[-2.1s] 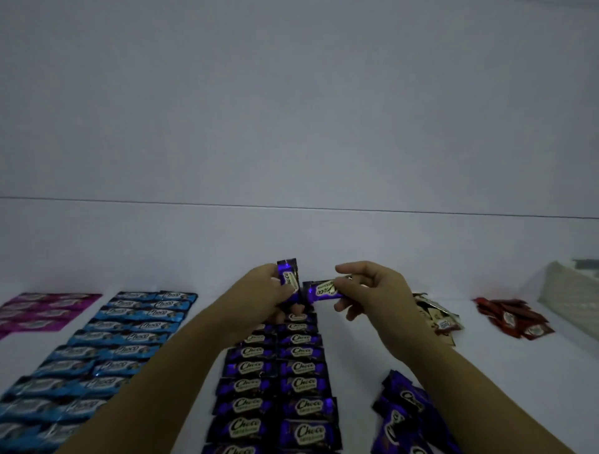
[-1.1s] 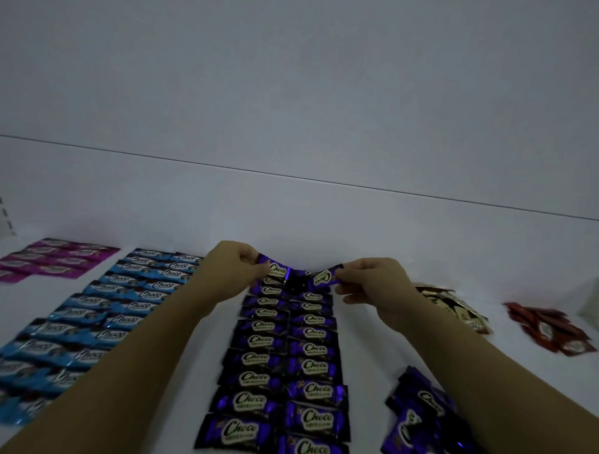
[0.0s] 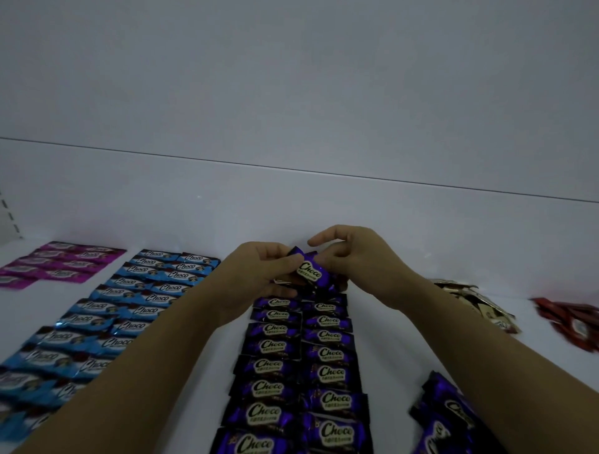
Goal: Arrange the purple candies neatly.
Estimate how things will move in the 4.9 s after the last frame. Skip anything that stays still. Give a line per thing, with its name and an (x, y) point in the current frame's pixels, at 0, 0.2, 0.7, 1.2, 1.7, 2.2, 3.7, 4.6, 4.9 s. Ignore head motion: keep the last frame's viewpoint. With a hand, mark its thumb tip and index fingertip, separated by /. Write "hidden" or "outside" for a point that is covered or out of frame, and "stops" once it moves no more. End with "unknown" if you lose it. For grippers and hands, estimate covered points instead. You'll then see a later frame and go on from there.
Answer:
purple Choco candy: (309, 271) (309, 261) (291, 232) (284, 273) (290, 272) (294, 272) (285, 278) stops
purple Choco candy: (324, 286) (314, 283) (300, 223) (325, 267) (322, 276) (313, 273) (322, 272) stops
purple Choco candy: hidden hidden hidden hidden hidden hidden (438, 409) (354, 294) (348, 288)
purple Choco candy: hidden hidden hidden hidden hidden hidden (457, 408) (401, 299) (397, 286)
left hand: (302, 258)/(307, 265) (300, 249)/(304, 257) (278, 226)/(286, 235) (275, 265)/(267, 264) (286, 281)/(291, 275) (285, 272)/(289, 273) outside/(449, 386) (352, 293)/(347, 296) (338, 288)/(344, 285)
right hand: (317, 258)/(312, 248) (322, 275)/(312, 250) (309, 249)/(305, 247) (341, 264)/(337, 263) (319, 276)/(320, 269) (323, 281)/(315, 278) (438, 397)/(430, 386) (424, 286)/(417, 295) (411, 298)/(410, 291)

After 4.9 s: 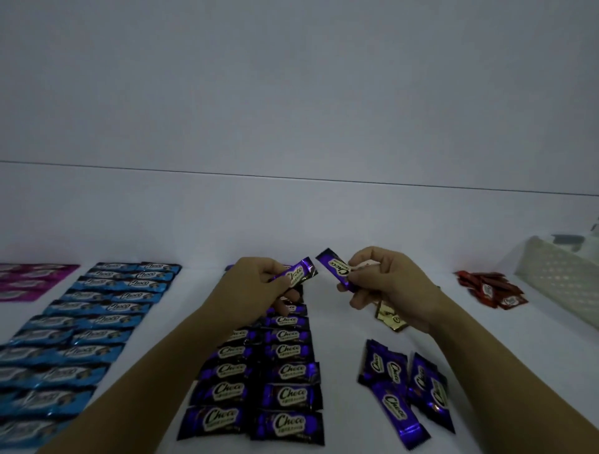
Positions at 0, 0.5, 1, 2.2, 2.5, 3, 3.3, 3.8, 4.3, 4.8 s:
purple Choco candy: (296, 274) (281, 282) (250, 268) (250, 277) (251, 276) (244, 275) stops
purple Choco candy: (337, 268) (315, 269) (293, 254) (279, 279) stops
purple Choco candy: (374, 362) (374, 362) (374, 362) (374, 362) (374, 362) (374, 362) (374, 362) (362, 352) (352, 334) (311, 293)
purple Choco candy: (395, 371) (395, 371) (395, 371) (395, 371) (395, 371) (395, 371) (395, 371) (395, 365) (380, 339) (352, 292)
left hand: (289, 276)/(295, 273) (276, 285)/(278, 285) (249, 264)/(243, 271) (247, 283)/(251, 280) (248, 282)/(254, 280) (294, 292)/(297, 285) (365, 345)/(378, 329) (377, 360)/(365, 353) (347, 318)/(363, 305) (303, 283)/(314, 267)
right hand: (350, 277)/(349, 272) (324, 272)/(325, 275) (293, 258)/(295, 251) (279, 282)/(275, 276) (276, 275)/(275, 273) (298, 235)/(298, 233) (367, 336)/(362, 333) (386, 386)/(373, 344) (379, 336)/(376, 332) (355, 285)/(352, 291)

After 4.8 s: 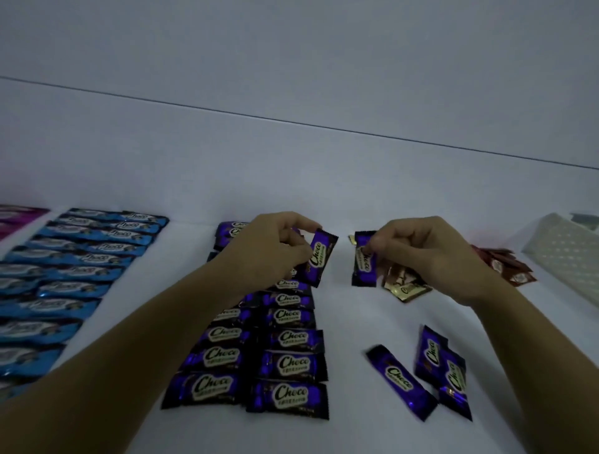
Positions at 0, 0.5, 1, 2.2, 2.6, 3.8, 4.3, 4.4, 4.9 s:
purple Choco candy: (318, 256) (308, 247) (246, 243) stops
purple Choco candy: (365, 258) (347, 258) (315, 246) (277, 247) (278, 247) hidden hidden hidden hidden
purple Choco candy: (401, 380) (401, 380) (401, 380) (401, 380) (401, 380) (372, 310) (347, 265) (344, 268) (310, 236)
purple Choco candy: (431, 354) (431, 354) (431, 354) hidden hidden (428, 336) (392, 292) (388, 280) (339, 243)
left hand: (310, 246)/(323, 229) (303, 249)/(315, 215) (243, 237)/(246, 222) (243, 254)/(249, 252) (247, 255)/(253, 251) (362, 310)/(375, 296) (331, 264)/(338, 261) (329, 254)/(331, 257) (305, 255)/(319, 214)
right hand: (370, 250)/(366, 258) (353, 263)/(339, 223) (319, 240)/(315, 240) (280, 253)/(273, 250) (284, 257)/(277, 257) (421, 372)/(408, 349) (384, 291)/(395, 292) (378, 277)/(393, 280) (343, 246)/(338, 242)

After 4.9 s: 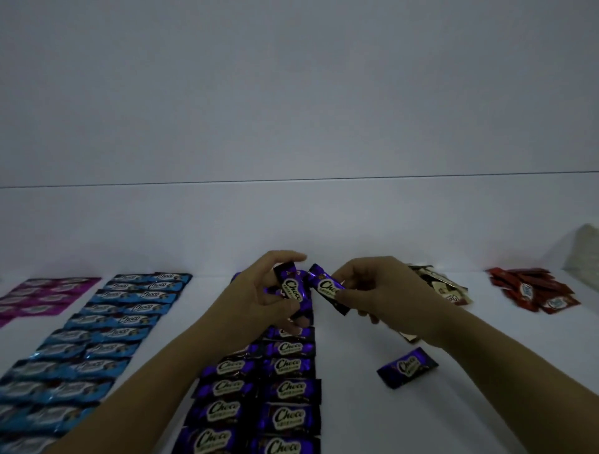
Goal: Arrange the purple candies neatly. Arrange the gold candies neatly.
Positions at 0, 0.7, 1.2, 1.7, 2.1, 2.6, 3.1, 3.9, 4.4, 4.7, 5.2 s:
purple Choco candy: (292, 288) (245, 297) (246, 311) (247, 310) (252, 309) (246, 303) stops
purple Choco candy: (328, 288) (304, 294) (288, 314) stops
purple Choco candy: (407, 368) (407, 368) (407, 368) (407, 368) (407, 368) (407, 368) (379, 360) (245, 313) (254, 317) stops
pile of gold Choco candies: (440, 286) (440, 286) (440, 286) (440, 286) (440, 286) (440, 286) (440, 286) (440, 286) (440, 286) (440, 286) (418, 301)
left hand: (297, 303)/(306, 262) (243, 288)/(240, 286) (236, 307)/(233, 307) (248, 319)/(252, 307) (251, 318)/(259, 308) (415, 378)/(414, 353) (374, 363)/(383, 349) (250, 320)/(249, 304) (250, 333)/(258, 322) (296, 318)/(294, 298) (398, 289)/(379, 265)
right hand: (334, 290)/(329, 287) (310, 293)/(311, 293) (293, 306)/(303, 300) (287, 312)/(287, 302) (284, 313)/(280, 303) (429, 365)/(412, 349) (383, 367)/(380, 361) (338, 305)/(335, 301) (334, 307)/(331, 298) (337, 320)/(340, 319) (423, 267)/(414, 254)

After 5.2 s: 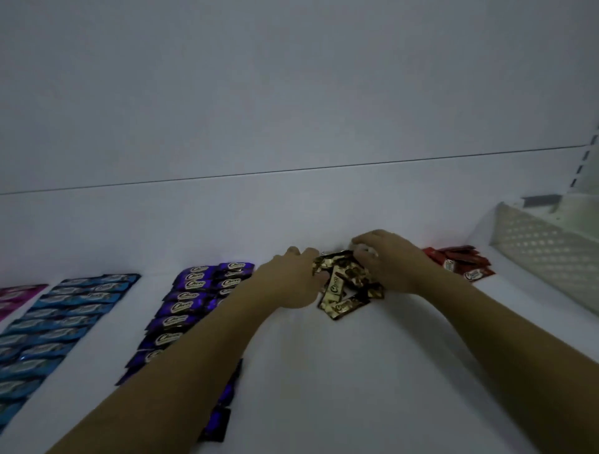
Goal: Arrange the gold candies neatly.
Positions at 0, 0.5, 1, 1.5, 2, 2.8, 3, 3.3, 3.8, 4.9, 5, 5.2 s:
pile of gold Choco candies: (346, 281) (376, 289) (391, 313) (397, 328) stops
gold Choco candy: hidden hidden hidden hidden (380, 292) (374, 257) (367, 246) (369, 247) (367, 237) (360, 267) stops
gold Choco candy: hidden hidden hidden hidden (404, 285) (407, 253) (402, 243) (398, 223) (400, 237) (390, 256) (388, 255) (396, 264)
left hand: (328, 271)/(317, 251) (375, 275)/(349, 263) (398, 290)/(367, 261) (420, 322)/(382, 296) (374, 285)/(376, 284) (353, 253)/(358, 269) (342, 252)/(354, 248) (343, 251)/(350, 248) (347, 243)/(343, 235) (351, 273)/(353, 265) stops
right hand: (354, 250)/(351, 239) (379, 267)/(370, 265) (382, 272)/(365, 261) (405, 288)/(381, 290) (409, 284)/(382, 271) (393, 249)/(396, 257) (397, 251)/(392, 252) (390, 229)/(393, 230) (393, 233)/(381, 212) (384, 257)/(372, 253) (383, 258)/(371, 252) (377, 258)/(375, 248)

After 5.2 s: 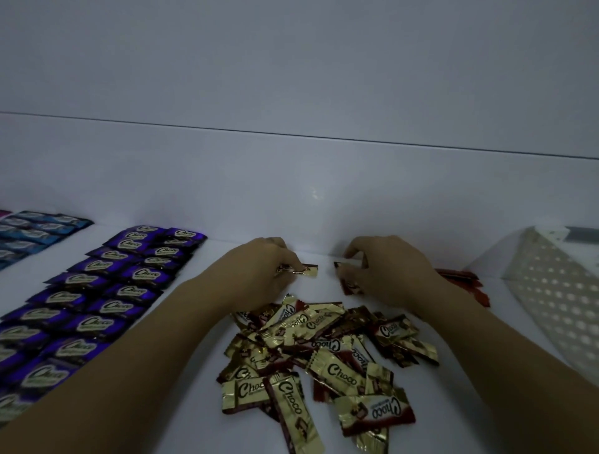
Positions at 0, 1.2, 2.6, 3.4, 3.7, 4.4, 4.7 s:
gold Choco candy: (297, 270) (291, 254) (302, 274) stops
gold Choco candy: (348, 278) (321, 258) (341, 268) stops
gold Choco candy: hidden hidden (275, 282) (311, 263) (322, 248) (300, 260) (287, 275)
gold Choco candy: hidden hidden (324, 289) (357, 271) (376, 265) (365, 275) (346, 285)
left hand: (296, 270)/(308, 264) (286, 263)/(299, 256) (294, 252)/(288, 260) (299, 234)/(304, 229) (296, 242)/(307, 237) (285, 252)/(290, 246) (269, 252)/(275, 242)
right hand: (335, 265)/(342, 251) (342, 272)/(325, 257) (336, 291)/(330, 284) (361, 280)/(353, 265) (382, 256)/(367, 260) (377, 277)/(371, 270) (361, 265)/(350, 249)

